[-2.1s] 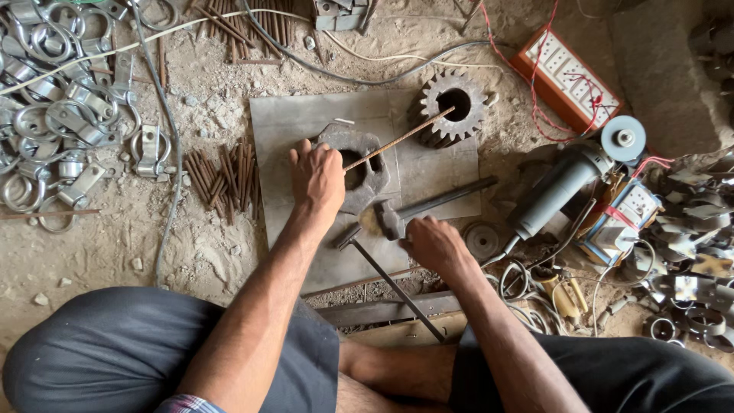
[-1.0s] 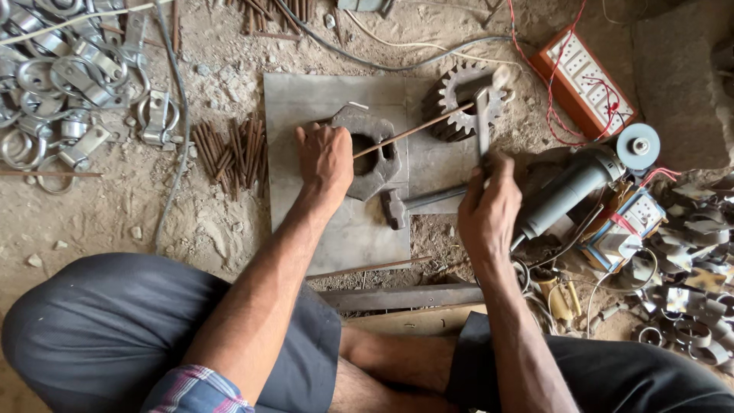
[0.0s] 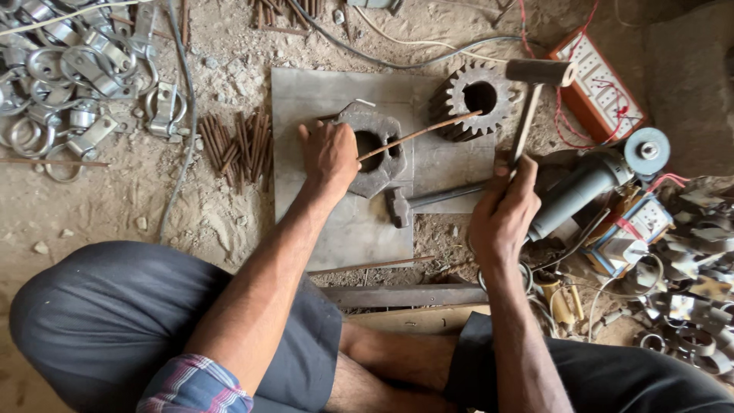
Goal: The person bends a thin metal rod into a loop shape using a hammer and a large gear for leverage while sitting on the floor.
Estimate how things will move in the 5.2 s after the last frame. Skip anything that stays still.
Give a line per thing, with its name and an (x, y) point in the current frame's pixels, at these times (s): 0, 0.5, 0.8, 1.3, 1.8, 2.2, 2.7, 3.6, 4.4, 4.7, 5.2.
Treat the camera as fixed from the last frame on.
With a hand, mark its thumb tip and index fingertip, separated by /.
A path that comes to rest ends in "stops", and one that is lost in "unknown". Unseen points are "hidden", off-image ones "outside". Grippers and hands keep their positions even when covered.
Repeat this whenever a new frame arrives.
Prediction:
thin rusty metal rod: (409, 137) (411, 144) (418, 132) (398, 139) (461, 50) (484, 104) (470, 114) (450, 100) (429, 104) (426, 105) (418, 111)
T-shaped hammer with hollow pipe head: (523, 131) (527, 124) (527, 121) (572, 123) (575, 126) (604, 129) (602, 129) (526, 134) (504, 130) (500, 131) (535, 137)
left hand: (355, 157)/(346, 146) (359, 169)/(356, 161) (371, 149)/(364, 149) (372, 172)/(372, 172) (384, 160)/(384, 168) (384, 181)/(387, 184) (373, 176)/(371, 179) (366, 154)/(365, 164) (354, 153)/(354, 158) (356, 156)/(358, 160) (348, 146)/(348, 150)
right hand: (508, 167)/(503, 157) (511, 161)/(506, 150) (512, 159)/(506, 152) (548, 157)/(533, 156) (571, 162)/(547, 186) (601, 163)/(572, 190) (603, 162)/(580, 192) (522, 164)/(505, 182) (502, 163)/(487, 180) (499, 162)/(485, 176) (533, 157)/(512, 169)

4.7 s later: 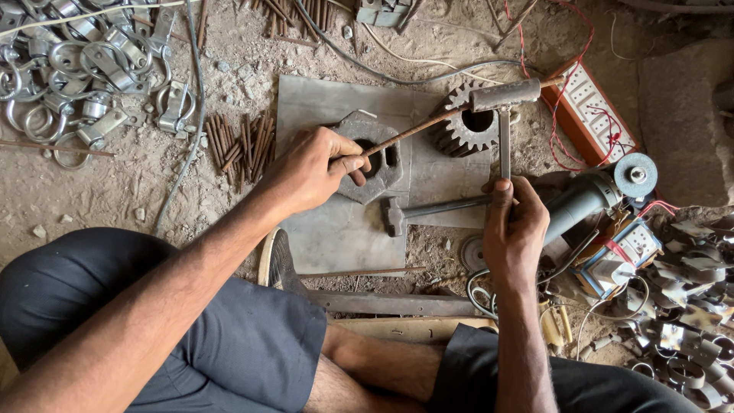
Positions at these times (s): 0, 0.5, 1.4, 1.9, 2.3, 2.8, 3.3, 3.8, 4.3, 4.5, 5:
thin rusty metal rod: (434, 120) (426, 126) (409, 153) (409, 162) (410, 161) (407, 170) (405, 185) (416, 172) (419, 173) (417, 176) (410, 156)
T-shaped hammer with hollow pipe head: (505, 150) (538, 159) (515, 156) (510, 169) (459, 176) (442, 193) (445, 192) (505, 169) (500, 166) (504, 165) (511, 162)
left hand: (363, 165)/(365, 169) (356, 155)/(356, 160) (355, 183)/(354, 185) (351, 179)/(353, 186) (352, 173)/(351, 180) (358, 177)/(353, 180) (355, 179)/(352, 183) (349, 179)/(350, 185) (346, 181)/(348, 188) (354, 179)/(350, 183) (358, 178)/(360, 184)
right hand: (502, 180)/(488, 192) (536, 177)/(515, 189) (494, 194)/(491, 187) (490, 194)/(488, 198) (461, 203)/(465, 200) (448, 219)/(454, 215) (453, 218)/(455, 215) (500, 198)/(488, 197) (501, 195)/(485, 197) (500, 195)/(489, 195) (504, 196)/(498, 193)

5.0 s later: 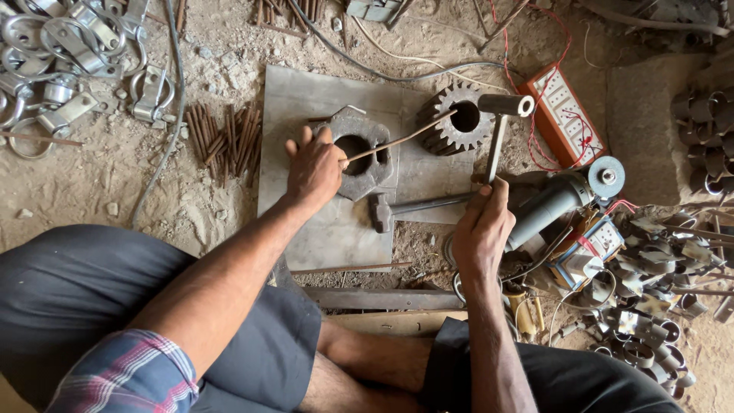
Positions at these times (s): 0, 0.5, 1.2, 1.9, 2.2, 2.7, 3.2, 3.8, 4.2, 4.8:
thin rusty metal rod: (393, 143) (393, 145) (404, 138) (433, 128) (426, 132) (418, 129) (433, 120) (429, 105) (430, 104) (448, 102)
T-shaped hammer with hollow pipe head: (494, 154) (429, 168) (452, 162) (514, 154) (500, 163) (487, 162) (489, 157) (510, 145) stops
left hand: (340, 163)/(342, 169) (345, 168)/(344, 171) (350, 166)/(344, 167) (366, 156)/(366, 153) (360, 146)/(363, 149) (359, 141)/(357, 141) (356, 125)/(364, 127) (373, 120)/(364, 123) (365, 118)/(372, 105) (372, 121)/(366, 125)
right hand: (486, 186)/(480, 183) (441, 194)/(440, 195) (454, 185)/(444, 191) (508, 177)/(488, 193) (503, 185)/(484, 200) (494, 182)/(471, 202) (495, 178)/(473, 205) (514, 172)/(486, 194) stops

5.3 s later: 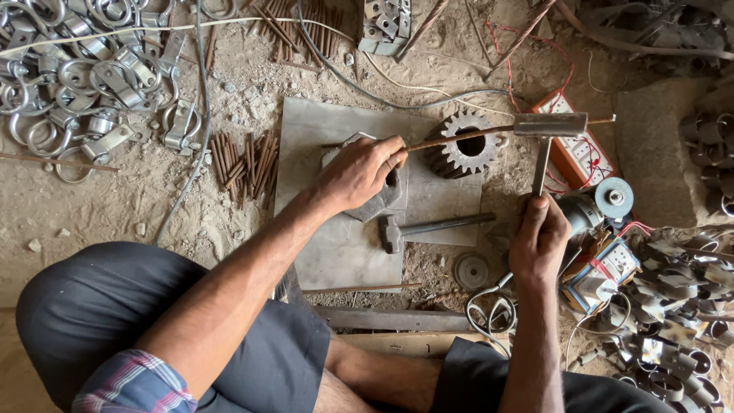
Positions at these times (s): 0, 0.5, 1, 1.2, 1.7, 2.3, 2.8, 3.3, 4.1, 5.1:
thin rusty metal rod: (482, 132) (475, 132) (442, 142) (435, 145) (433, 151) (450, 150) (452, 143) (456, 135) (410, 146) (349, 169)
T-shaped hammer with hollow pipe head: (540, 172) (534, 166) (496, 173) (488, 173) (486, 177) (520, 171) (514, 172) (512, 171) (523, 172) (399, 181)
left hand: (401, 157)/(395, 163) (404, 164)/(401, 165) (392, 172)/(377, 164) (388, 170)/(376, 157) (364, 171)/(365, 169) (388, 170)/(376, 184) (387, 159)/(377, 166) (387, 155)/(379, 158) (356, 180)/(360, 177) (287, 170)/(285, 176)
right hand: (541, 199)/(518, 221) (533, 194)/(516, 202) (496, 192)/(491, 199) (487, 192)/(485, 199) (488, 196)/(485, 205) (520, 197)/(517, 192) (510, 198)/(509, 185) (504, 198)/(503, 188) (515, 197)/(519, 183) (408, 209)/(411, 197)

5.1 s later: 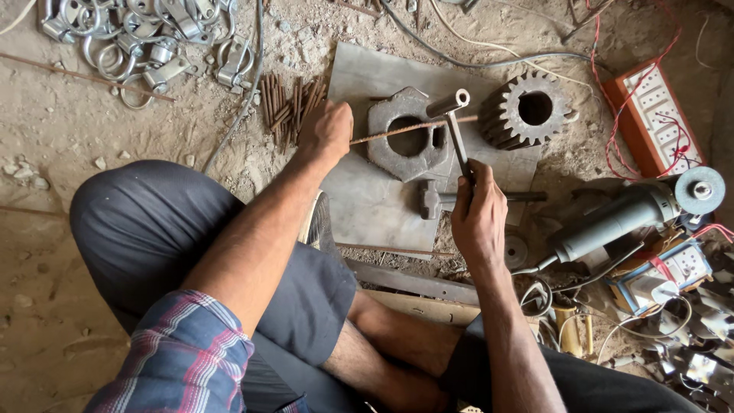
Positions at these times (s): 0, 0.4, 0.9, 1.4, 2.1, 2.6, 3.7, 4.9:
thin rusty metal rod: (404, 130) (400, 140) (404, 147) (402, 147) (410, 96) (428, 108) (506, 111) (500, 95)
T-shaped hammer with hollow pipe head: (460, 147) (480, 142) (495, 160) (435, 173) (482, 181) (497, 153) (603, 149) (591, 145)
left hand: (340, 121)/(337, 127) (333, 118)/(332, 126) (340, 107)/(338, 124) (335, 122)/(335, 132) (342, 105)/(344, 116) (370, 126)/(371, 128) (421, 129)/(414, 139) (434, 99)/(435, 103)
right hand: (464, 178)/(469, 166) (477, 177)/(482, 164) (473, 185)/(492, 170) (449, 202)/(449, 194) (475, 204)/(478, 208) (490, 180)/(488, 178) (602, 175)/(579, 196) (581, 169)/(554, 169)

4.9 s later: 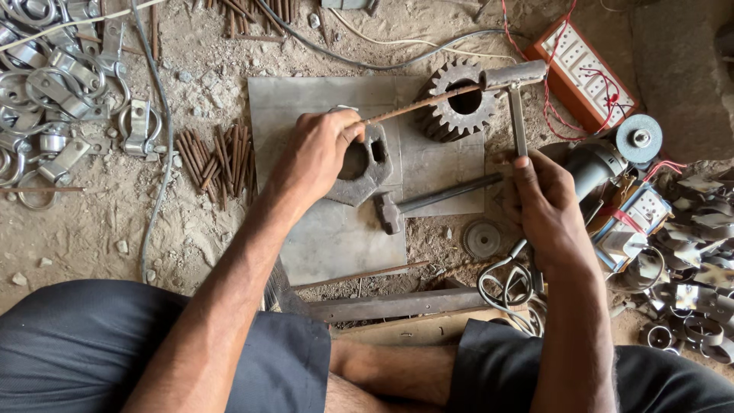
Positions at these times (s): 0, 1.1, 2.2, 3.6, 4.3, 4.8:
thin rusty metal rod: (419, 104) (415, 112) (432, 113) (423, 97) (437, 128) (460, 120)
T-shaped hammer with hollow pipe head: (518, 131) (501, 138) (515, 139) (506, 119) (530, 140) (538, 139)
left hand: (357, 129)/(360, 130) (363, 140)/(363, 152) (366, 152)/(370, 160) (364, 127)/(361, 123) (381, 152)/(377, 149) (386, 157)/(366, 163)
right hand: (517, 157)/(493, 161) (493, 166)/(476, 170) (521, 164)/(512, 173) (505, 162)/(507, 145) (538, 179)/(545, 156) (540, 161)/(526, 141)

